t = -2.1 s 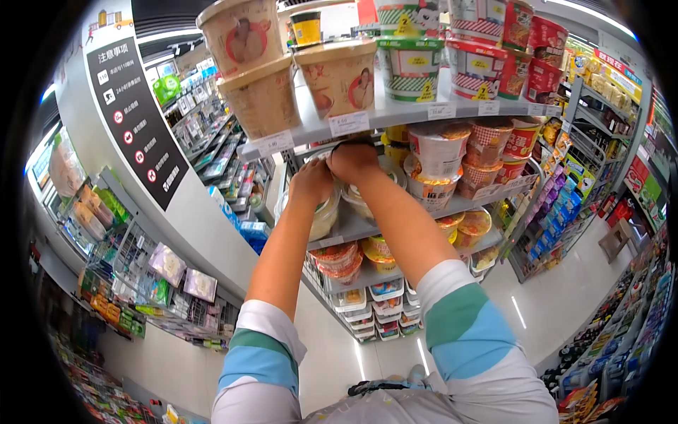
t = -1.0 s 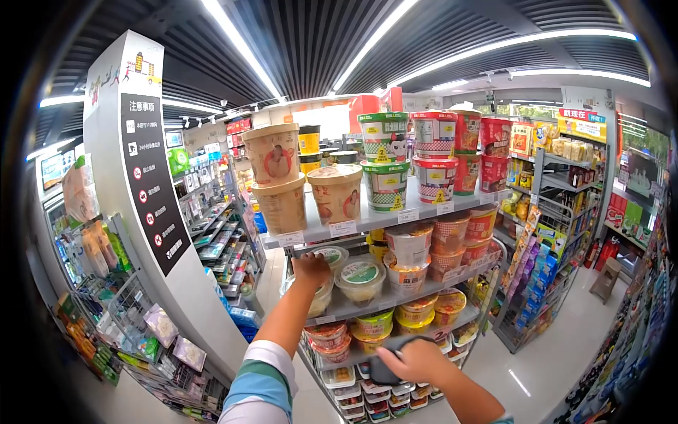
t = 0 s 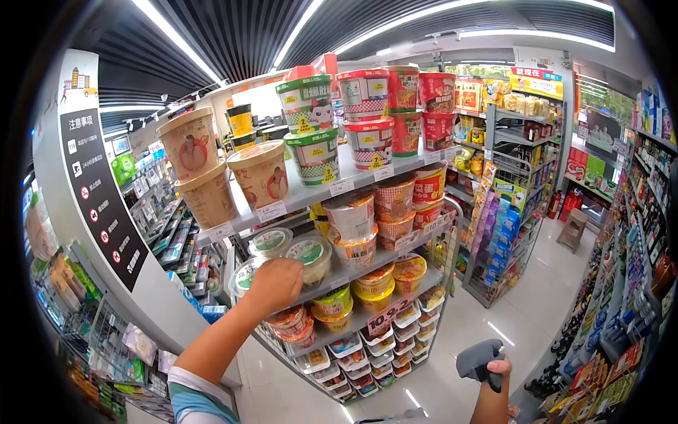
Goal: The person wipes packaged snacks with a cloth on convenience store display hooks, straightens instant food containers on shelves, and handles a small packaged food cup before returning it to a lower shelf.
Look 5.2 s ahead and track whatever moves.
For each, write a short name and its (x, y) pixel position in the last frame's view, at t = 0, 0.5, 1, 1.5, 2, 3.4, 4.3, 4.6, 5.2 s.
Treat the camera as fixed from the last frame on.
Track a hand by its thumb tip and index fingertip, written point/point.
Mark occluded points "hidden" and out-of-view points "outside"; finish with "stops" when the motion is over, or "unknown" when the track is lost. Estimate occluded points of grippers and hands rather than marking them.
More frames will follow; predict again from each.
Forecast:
gray and purple cleaning cloth: (479, 361) (431, 364) (413, 366) (413, 352) (414, 362) (425, 275) hidden hidden hidden
left hand: (300, 276)/(297, 271) (390, 366)/(393, 342) (412, 388)/(398, 353) (384, 367)/(384, 359) (383, 363)/(381, 355) (387, 332)/(389, 325) (345, 335)/(343, 334) (347, 340)/(348, 341) (340, 348)/(340, 348)
right hand: (490, 367)/(485, 366) (432, 365)/(422, 360) (405, 365)/(401, 361) (430, 356)/(417, 348) (436, 371)/(421, 373) (419, 270)/(428, 258) (394, 267)/(400, 256) stops

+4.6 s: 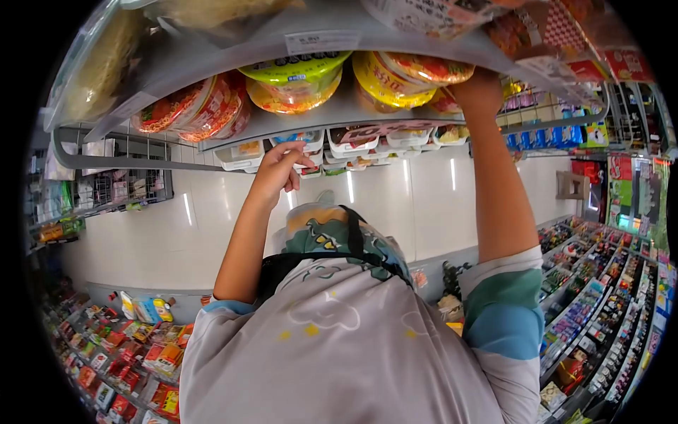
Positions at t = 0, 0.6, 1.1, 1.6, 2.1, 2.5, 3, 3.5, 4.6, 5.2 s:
gray and purple cleaning cloth: hidden hidden hidden hidden (425, 203) (407, 256) (393, 321) (375, 348) (366, 350) (382, 358)
small blue-lidded packaged egg cup: hidden hidden hidden (300, 140) (313, 193) (379, 259) (379, 279) (370, 326) (361, 325) (378, 337)
left hand: (299, 152)/(301, 147) (284, 152)/(286, 147) (284, 143)/(291, 143) (289, 141)/(296, 143) (304, 205)/(312, 207) (366, 265)/(376, 247) (356, 284)/(384, 270) (357, 334)/(358, 295) (351, 337)/(349, 323) (367, 350)/(370, 329)
right hand: (445, 67)/(474, 56) (449, 71)/(470, 54) (457, 59)/(475, 54) (467, 61)/(484, 54) (443, 172)/(441, 189) (390, 258)/(415, 239) (399, 305)/(389, 290) (367, 336)/(361, 316) (359, 336)/(362, 313) (372, 351)/(379, 329)

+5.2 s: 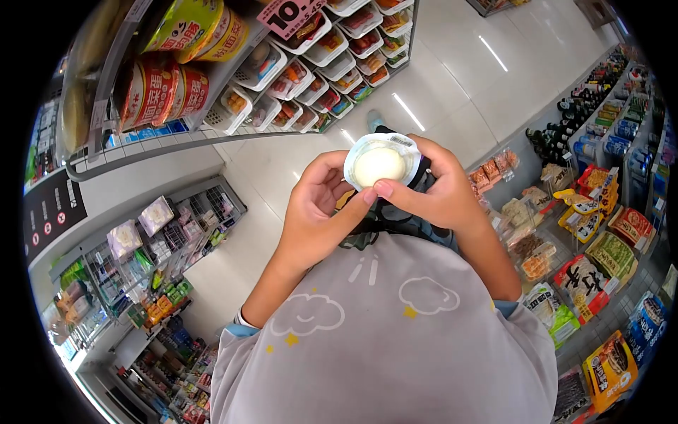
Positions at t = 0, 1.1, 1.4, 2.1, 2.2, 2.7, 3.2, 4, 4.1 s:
gray and purple cleaning cloth: (411, 201) (424, 203) (418, 213) (426, 219) (429, 218) (415, 196) (455, 159) (446, 202) (432, 206)
small blue-lidded packaged egg cup: (381, 163) (383, 170) (381, 178) (369, 196) (380, 198) (365, 177) (385, 113) (419, 178) (408, 180)
left hand: (373, 193)/(363, 157) (382, 193)/(363, 156) (388, 208)/(360, 156) (366, 195)/(385, 175) (375, 198)/(392, 177) (384, 190)/(384, 163) (411, 124)/(407, 109) (423, 200)/(416, 155) (414, 204)/(407, 155)
right hand: (380, 188)/(381, 154) (409, 186)/(408, 179) (400, 199)/(400, 189) (403, 218)/(407, 196) (404, 219)/(411, 197) (388, 198)/(393, 180) (441, 156)/(442, 139) (421, 200)/(429, 188) (411, 199)/(418, 190)

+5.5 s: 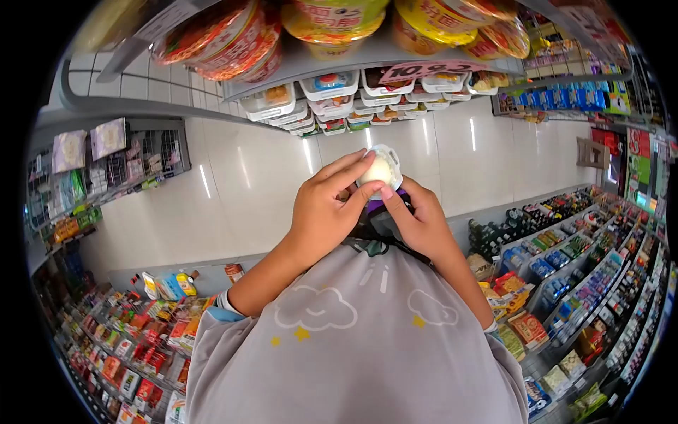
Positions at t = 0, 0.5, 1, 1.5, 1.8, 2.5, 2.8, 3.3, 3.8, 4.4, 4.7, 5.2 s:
gray and purple cleaning cloth: (388, 215) (365, 202) (371, 192) (396, 191) (410, 179) (406, 186) (380, 193) (350, 203) (350, 211) (338, 220) (339, 223) (342, 232)
small blue-lidded packaged egg cup: (378, 172) (352, 154) (361, 143) (377, 148) (363, 154) (341, 170) (336, 172) (329, 187) (335, 186) (323, 197) (325, 196) (329, 197)
left hand: (376, 186)/(373, 155) (339, 174)/(326, 137) (341, 171)/(330, 133) (366, 171)/(350, 134) (387, 165)/(366, 149) (343, 191)/(359, 180) (328, 195)/(346, 188) (316, 204)/(323, 195) (311, 208)/(316, 208) (300, 221)/(310, 216) (307, 227)/(315, 217) (308, 228)/(317, 219)
right hand: (383, 192)/(379, 181) (357, 164)/(346, 162) (351, 152)/(350, 155) (372, 153)/(371, 157) (387, 167)/(377, 164) (379, 182)/(376, 174) (353, 185)/(350, 171) (334, 192)/(335, 182) (335, 185)/(340, 180) (320, 197)/(323, 189) (313, 210)/(322, 195) (312, 215)/(322, 209)

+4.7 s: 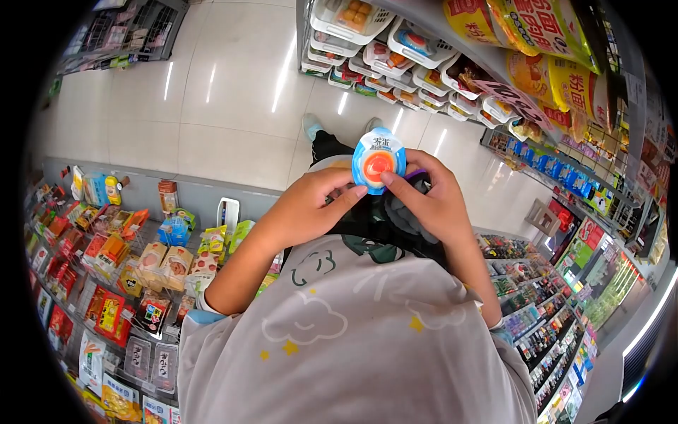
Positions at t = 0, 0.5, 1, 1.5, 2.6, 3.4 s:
gray and purple cleaning cloth: (407, 207) (408, 218) (410, 216) (435, 201) (498, 171) (400, 181)
small blue-lidded packaged egg cup: (378, 161) (386, 165) (388, 162) (406, 145) (415, 38) (415, 38)
left hand: (363, 193)/(370, 183) (364, 196)/(375, 187) (366, 200)/(370, 189) (395, 176)/(393, 172) (409, 46)/(405, 65) (391, 166)/(390, 153)
right hand: (384, 178)/(391, 162) (384, 185)/(384, 178) (386, 179)/(386, 176) (418, 159)/(410, 160) (494, 142)/(478, 143) (413, 153)/(404, 146)

